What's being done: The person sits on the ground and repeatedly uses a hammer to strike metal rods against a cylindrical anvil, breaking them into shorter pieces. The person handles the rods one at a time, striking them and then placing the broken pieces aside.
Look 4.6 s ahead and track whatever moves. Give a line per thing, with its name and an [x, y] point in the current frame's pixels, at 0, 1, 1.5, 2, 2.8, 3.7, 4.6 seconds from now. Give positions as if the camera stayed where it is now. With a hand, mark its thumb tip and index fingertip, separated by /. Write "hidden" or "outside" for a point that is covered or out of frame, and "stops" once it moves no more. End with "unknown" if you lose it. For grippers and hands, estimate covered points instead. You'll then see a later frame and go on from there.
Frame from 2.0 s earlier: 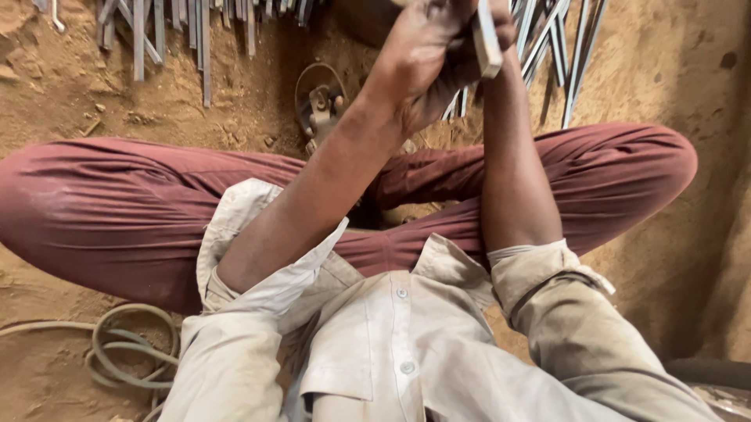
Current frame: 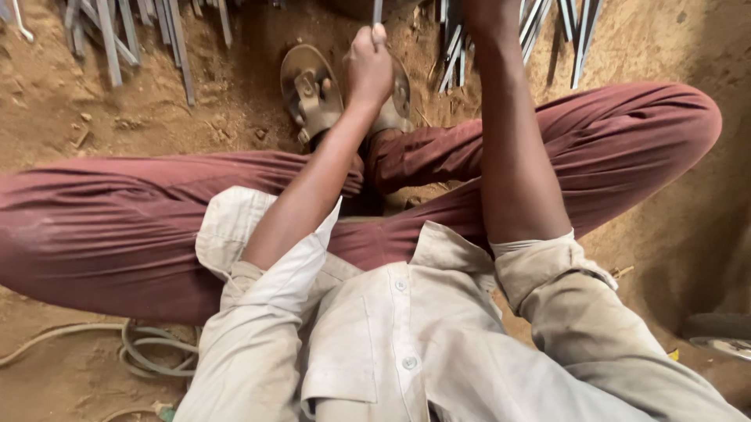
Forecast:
square steel rod: [378, 12] [377, 10] [367, 22] [413, 28] [415, 21] outside outside
left hand: [375, 39]/[381, 53] [374, 63]/[377, 76] [371, 67]/[374, 78] outside outside outside/[381, 10] [369, 3]/[365, 38]
right hand: outside outside outside outside outside outside/[428, 33] outside/[450, 1]

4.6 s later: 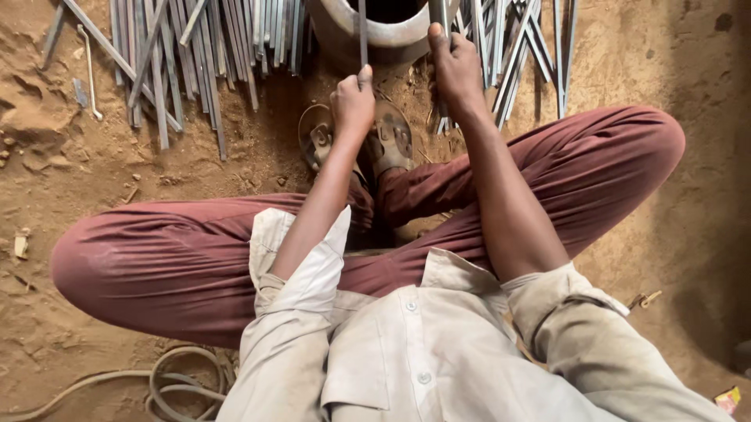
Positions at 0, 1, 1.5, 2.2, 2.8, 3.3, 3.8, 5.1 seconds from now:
metal-handled hammer with rusty head: [439, 14] [441, 5] outside [436, 0] [448, 6] outside hidden outside
square steel rod: [363, 33] [377, 41] [378, 31] [378, 29] [376, 43] [377, 47] [374, 41] [380, 48]
left hand: [368, 60]/[367, 89] [379, 64]/[396, 78] [378, 81]/[396, 95] [393, 108]/[389, 111] [386, 102]/[382, 112] [378, 119]/[374, 122] [381, 131]/[373, 130] [384, 106]/[399, 121]
right hand: [437, 22]/[437, 54] [438, 12]/[430, 38] [437, 14]/[429, 41] [427, 27]/[428, 49] [437, 12]/[432, 31] outside/[421, 23] outside [428, 3]/[429, 23]

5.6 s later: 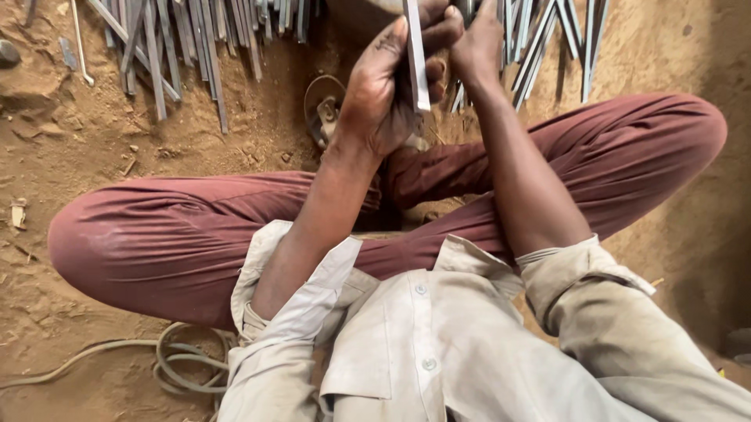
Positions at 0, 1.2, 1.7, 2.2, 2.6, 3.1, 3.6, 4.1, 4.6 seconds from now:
metal-handled hammer with rusty head: hidden [464, 17] outside [520, 23] outside outside outside outside outside
square steel rod: [415, 47] [407, 50] [400, 10] outside outside outside outside outside outside
left hand: [392, 24]/[435, 5] [399, 42]/[417, 57] [382, 26]/[408, 46] [394, 26]/[398, 42] [388, 19]/[391, 44] [386, 39]/[392, 66] [395, 43]/[392, 47] [400, 30]/[396, 32] [386, 29]/[394, 40]
right hand: [453, 14]/[474, 8] [442, 14]/[458, 12] [448, 3]/outside outside outside/[477, 18] outside/[465, 9] outside/[486, 10] [473, 19]/[484, 26] [453, 16]/[471, 10]

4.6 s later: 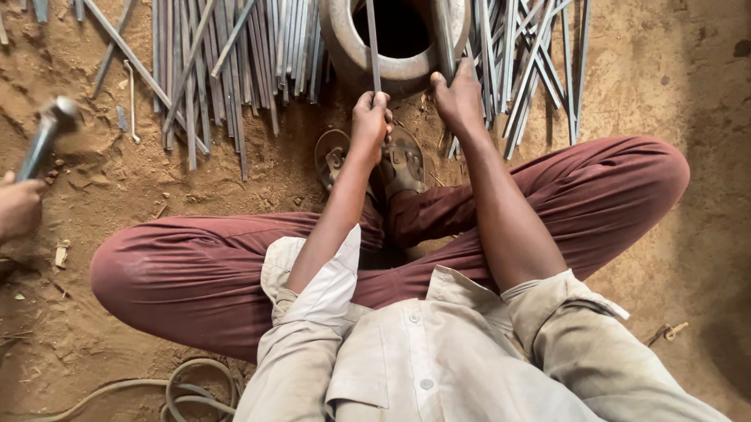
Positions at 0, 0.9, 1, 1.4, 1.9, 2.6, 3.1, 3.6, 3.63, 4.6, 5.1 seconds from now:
square steel rod: [373, 45] [377, 59] [380, 58] [378, 54] [370, 48] [367, 31] outside outside outside hidden hidden
square steel rod: [188, 61] [188, 61] [188, 61] [188, 61] [188, 61] [188, 61] [188, 61] [188, 61] [188, 61] [233, 4] [249, 47]
left hand: [381, 91]/[389, 100] [374, 65]/[391, 57] [375, 65]/[393, 59] [378, 71]/[394, 69] [378, 91]/[387, 101] [376, 98]/[369, 103] [348, 74]/[349, 79] [372, 57]/[370, 55] [377, 58]/[375, 55] [232, 64]/[217, 54] [231, 123]/[218, 116]
right hand: [437, 78]/[452, 73] [435, 78]/[454, 69] [434, 75]/[456, 63] [434, 76]/[457, 64] [425, 78]/[442, 82] [428, 72]/[439, 71] [383, 93]/[384, 108] [508, 40]/[520, 36] [504, 46]/[519, 40] [434, 65]/[454, 33] [430, 81]/[458, 52]

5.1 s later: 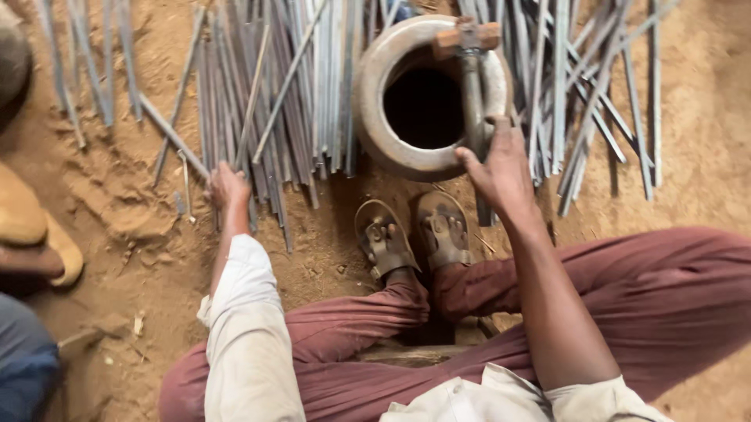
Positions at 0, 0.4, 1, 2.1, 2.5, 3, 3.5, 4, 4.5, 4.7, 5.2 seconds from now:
metal-handled hammer with rusty head: [474, 100] [466, 102] [489, 121] [505, 125] [520, 146] [512, 183] [483, 190] [485, 227] [529, 407] stops
square steel rod: [253, 94] [230, 98] [411, 141] [445, 144] [441, 402] stops
left hand: [244, 176]/[229, 170] [209, 162]/[208, 167] [394, 180]/[397, 191] [435, 180]/[403, 156] [170, 312]/[159, 295] [75, 336]/[57, 337] [59, 311]/[44, 317] outside/[366, 380] outside [366, 265]/[335, 199] outside
right hand: [461, 155]/[493, 120] [446, 164]/[476, 153] [495, 139]/[465, 146] [486, 120]/[466, 128] [494, 131]/[468, 135] [490, 139]/[468, 143] [463, 162]/[470, 160] [462, 162]/[482, 139] [471, 134]/[486, 116] [498, 125]/[507, 112] [522, 127]/[521, 119]

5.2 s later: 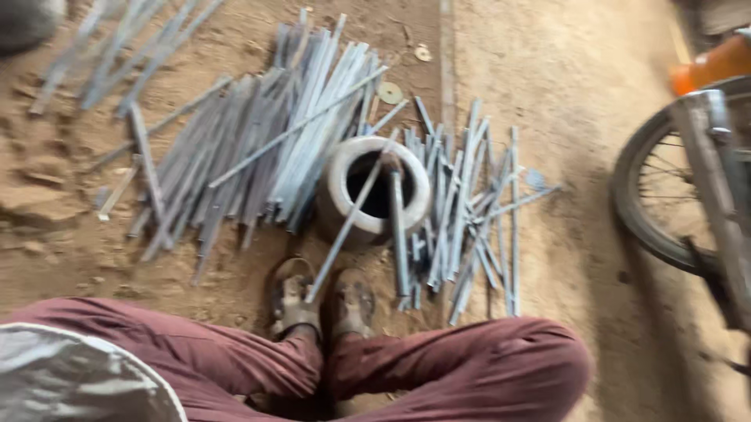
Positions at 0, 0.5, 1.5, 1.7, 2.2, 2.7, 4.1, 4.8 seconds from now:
metal-handled hammer with rusty head: [397, 211] [397, 211] [403, 196] [402, 193] [391, 186] [399, 190] [387, 205] [433, 113]
square steel rod: [352, 216] [352, 216] [365, 197] [364, 193] [353, 196] [353, 196] [352, 186] [366, 191]
left hand: [177, 70]/[148, 50] [224, 172]/[220, 155] [339, 259]/[334, 260] [341, 260]/[335, 260] [394, 277]/[426, 264] [365, 180]/[355, 168] [342, 244]/[344, 252] [351, 254]/[349, 267]
right hand: [436, 215]/[437, 215] [478, 202]/[472, 201] [389, 221]/[408, 219] [391, 219]/[402, 221] [383, 220]/[396, 220] [391, 221]/[402, 221] [392, 221]/[391, 229] [447, 156]/[438, 160]

